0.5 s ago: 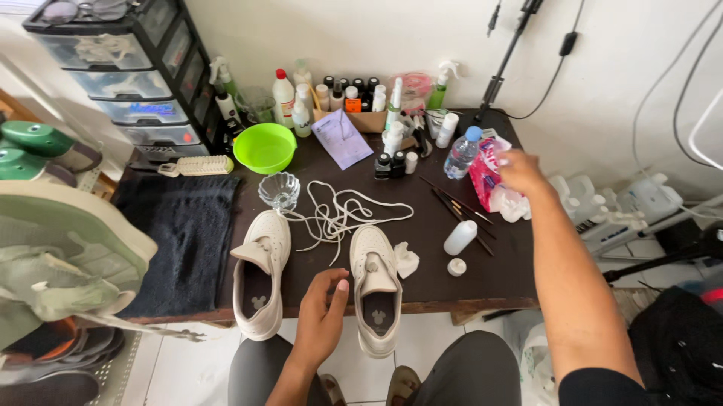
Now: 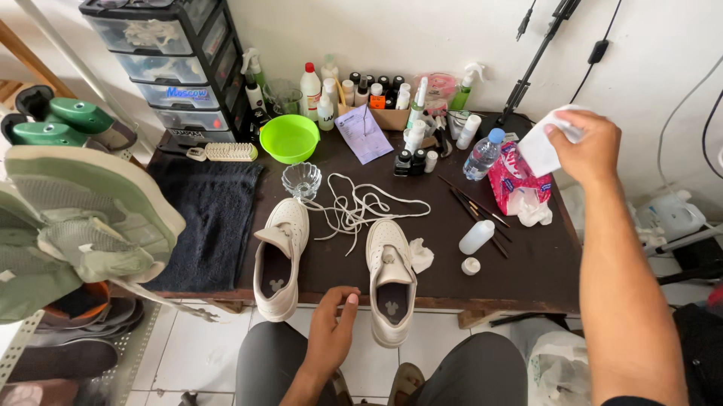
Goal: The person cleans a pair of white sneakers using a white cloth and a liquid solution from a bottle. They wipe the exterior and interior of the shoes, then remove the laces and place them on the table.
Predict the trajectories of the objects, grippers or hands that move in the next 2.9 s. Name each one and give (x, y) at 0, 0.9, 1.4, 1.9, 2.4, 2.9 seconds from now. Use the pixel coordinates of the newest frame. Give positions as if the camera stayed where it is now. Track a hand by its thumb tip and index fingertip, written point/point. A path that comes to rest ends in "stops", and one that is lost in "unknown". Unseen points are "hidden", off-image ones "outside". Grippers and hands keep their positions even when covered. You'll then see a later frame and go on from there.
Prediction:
white tissue sheet: (547, 143) (446, 340) (475, 323) (413, 240) (394, 238) (383, 247)
left hand: (354, 296)/(362, 293) (376, 285)/(376, 282) (396, 249)/(395, 242) (392, 235)/(388, 232) (361, 236)/(360, 218) (350, 244)/(341, 209)
right hand: (556, 122)/(560, 110) (455, 315)/(434, 281) (482, 305)/(457, 279) (448, 227)/(439, 188) (407, 214)/(404, 181) (399, 238)/(402, 230)

